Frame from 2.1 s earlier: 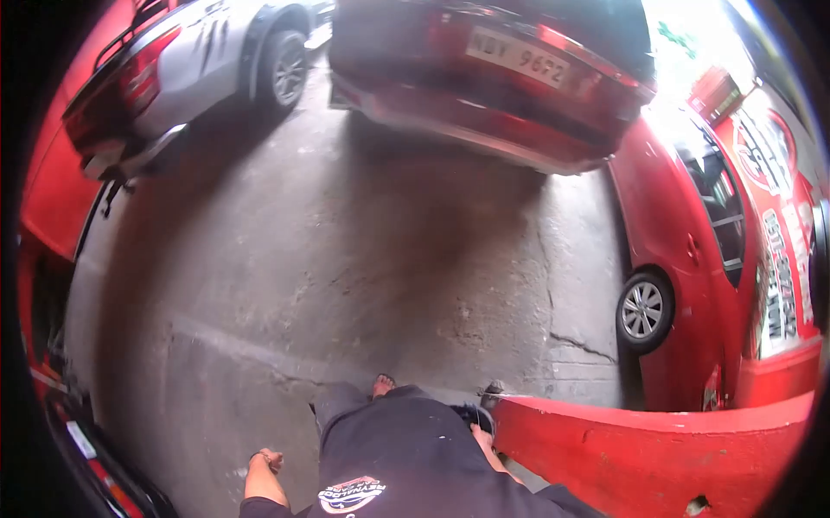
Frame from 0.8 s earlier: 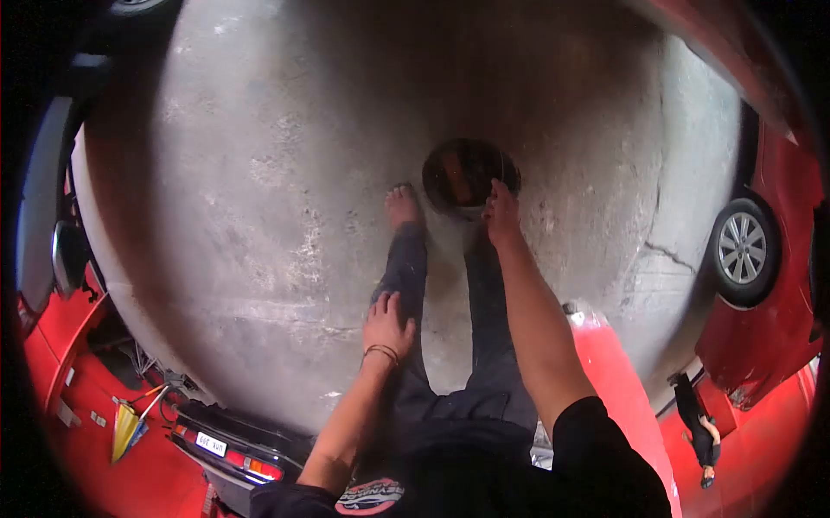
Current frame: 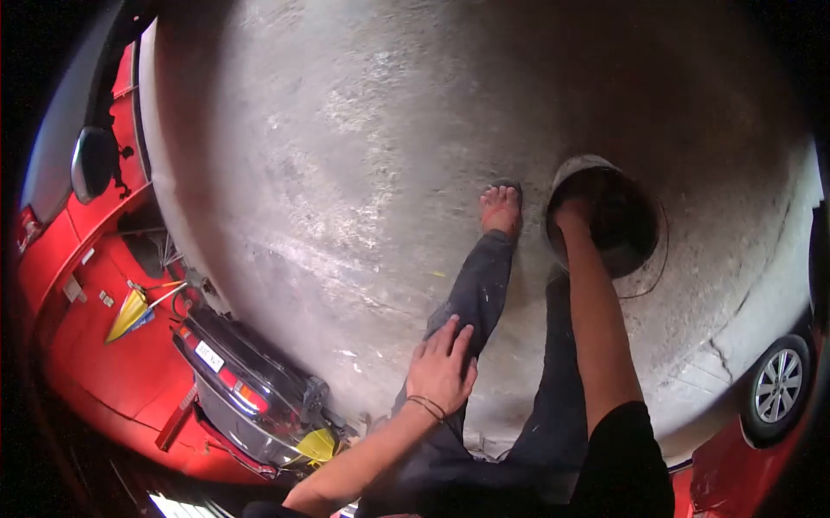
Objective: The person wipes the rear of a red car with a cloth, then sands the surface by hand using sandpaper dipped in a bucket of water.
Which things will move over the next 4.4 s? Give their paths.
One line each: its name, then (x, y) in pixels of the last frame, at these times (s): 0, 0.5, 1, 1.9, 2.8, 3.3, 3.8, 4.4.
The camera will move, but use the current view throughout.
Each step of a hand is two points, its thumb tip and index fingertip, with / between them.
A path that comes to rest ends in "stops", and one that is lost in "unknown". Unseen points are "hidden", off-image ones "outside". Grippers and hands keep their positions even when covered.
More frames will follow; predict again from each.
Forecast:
pink cloth: hidden (618, 254) (663, 332) hidden (192, 510) hidden hidden hidden
left hand: (472, 362)/(468, 327) (491, 345)/(476, 307) (661, 302)/(669, 316) (527, 515)/(541, 479) (170, 516)/(183, 512) unknown
right hand: (554, 208)/(565, 194) (617, 257)/(612, 247) (657, 348)/(676, 332) (367, 461)/(365, 455) outside (148, 459)/(124, 427) unknown

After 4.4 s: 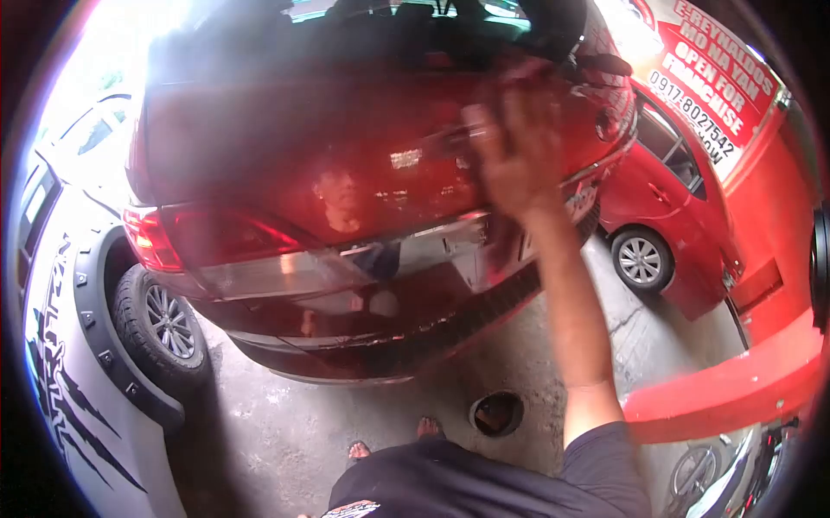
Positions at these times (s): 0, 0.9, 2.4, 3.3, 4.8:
pink cloth: (499, 149) (112, 189) (504, 267) (356, 366) (646, 136)
left hand: (303, 501)/(298, 507) (243, 406)/(245, 405) (263, 423)/(263, 423) (296, 420)/(302, 367) (657, 153)/(652, 125)
right hand: (476, 118)/(503, 75) (112, 181)/(118, 143) (475, 273)/(501, 255) (321, 402)/(330, 351) (619, 428)/(621, 421)

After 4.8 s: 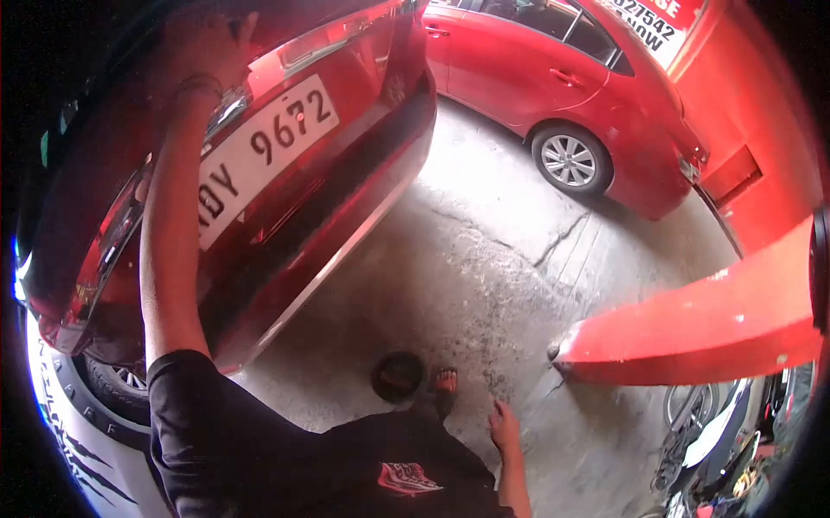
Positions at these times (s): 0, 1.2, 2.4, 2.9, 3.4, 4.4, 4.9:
pink cloth: (195, 36) outside (261, 19) (424, 20) (394, 128) (398, 116) (412, 361)
left hand: (255, 22)/(222, 4) outside (282, 33)/(279, 15) (429, 41)/(432, 29) (389, 134)/(397, 121) (381, 127)/(389, 121) (409, 333)/(411, 344)
right hand: (490, 413)/(496, 401) (542, 210)/(539, 212) (545, 329)/(549, 331) (523, 273)/(520, 273) (529, 305)/(526, 309) (552, 259)/(549, 260) (532, 270)/(527, 270)

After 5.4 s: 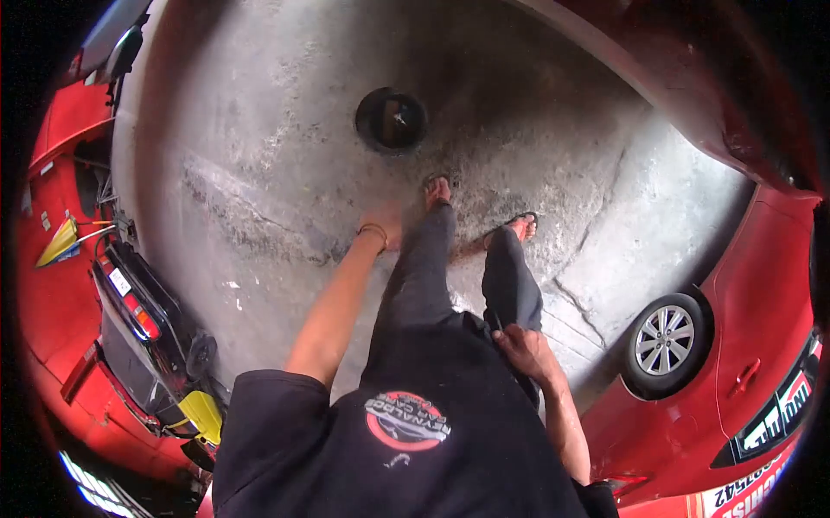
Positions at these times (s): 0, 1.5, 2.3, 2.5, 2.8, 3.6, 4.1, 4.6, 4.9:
dark sandpaper sheet: hidden hidden hidden hidden hidden (517, 152) (526, 144) (526, 139) (531, 132)
left hand: (399, 216)/(393, 211) (512, 171)/(505, 167) (497, 168)/(492, 167) (508, 169)/(503, 168) (502, 168)/(499, 165) (507, 143)/(505, 141) (512, 152)/(510, 137) (519, 150)/(517, 128) (520, 141)/(523, 130)
right hand: (501, 330)/(509, 335) (523, 147)/(519, 139) (503, 135)/(508, 129) (504, 138)/(509, 133) (510, 141)/(513, 139) (514, 140)/(520, 140) (533, 138)/(537, 137) (532, 137)/(533, 138) (534, 146)/(536, 139)

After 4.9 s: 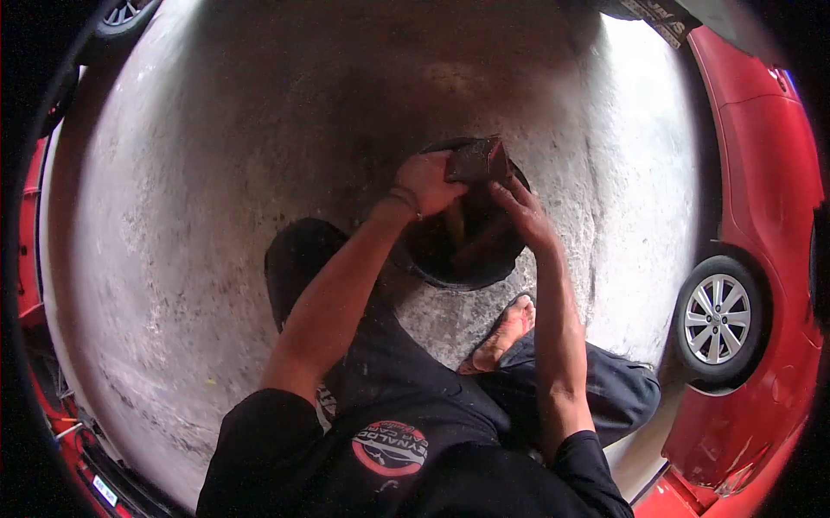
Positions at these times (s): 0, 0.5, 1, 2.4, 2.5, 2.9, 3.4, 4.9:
dark sandpaper sheet: (476, 161) (501, 178) (472, 213) (648, 195) (677, 194) (721, 204) (667, 200) (664, 242)
left hand: (466, 188)/(458, 165) (463, 183)/(465, 165) (458, 227)/(456, 195) (632, 210)/(630, 203) (660, 206)/(656, 197) (709, 209)/(701, 205) (644, 176)/(636, 169) (655, 237)/(652, 242)
right hand: (496, 183)/(490, 172) (516, 193)/(509, 181) (500, 212)/(497, 189) (655, 201)/(647, 190) (684, 200)/(675, 191) (724, 215)/(719, 201) (663, 222)/(671, 207) (680, 249)/(674, 248)

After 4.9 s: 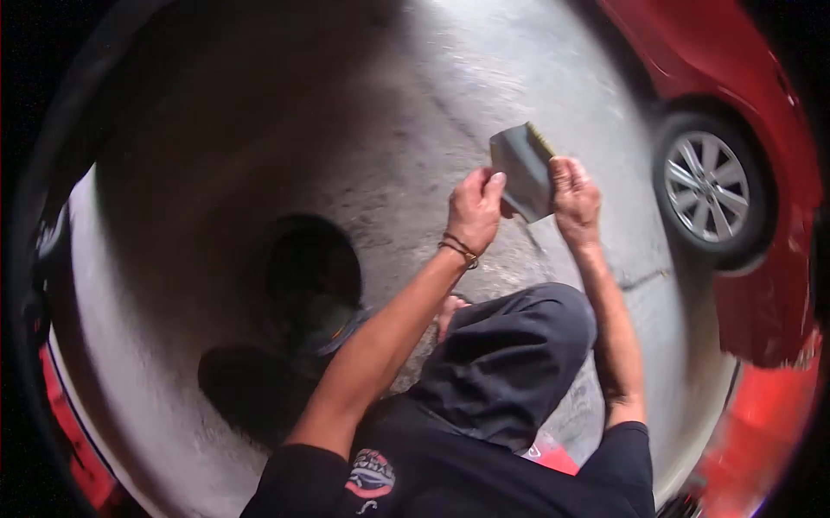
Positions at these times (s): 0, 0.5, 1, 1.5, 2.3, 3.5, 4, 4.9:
dark sandpaper sheet: (524, 171) (278, 258) (313, 261) (301, 268) (239, 232) (249, 259) (261, 275) (278, 306)
left hand: (499, 176)/(506, 182) (276, 260)/(278, 255) (295, 265)/(295, 261) (278, 264)/(278, 266) (219, 255)/(222, 238) (229, 261)/(227, 245) (250, 277)/(246, 261) (261, 292)/(263, 277)
right hand: (553, 164)/(550, 167) (277, 242)/(294, 233) (319, 264)/(322, 252) (305, 243)/(313, 239) (258, 229)/(266, 226) (251, 244)/(257, 211) (252, 243)/(260, 224) (265, 270)/(265, 249)

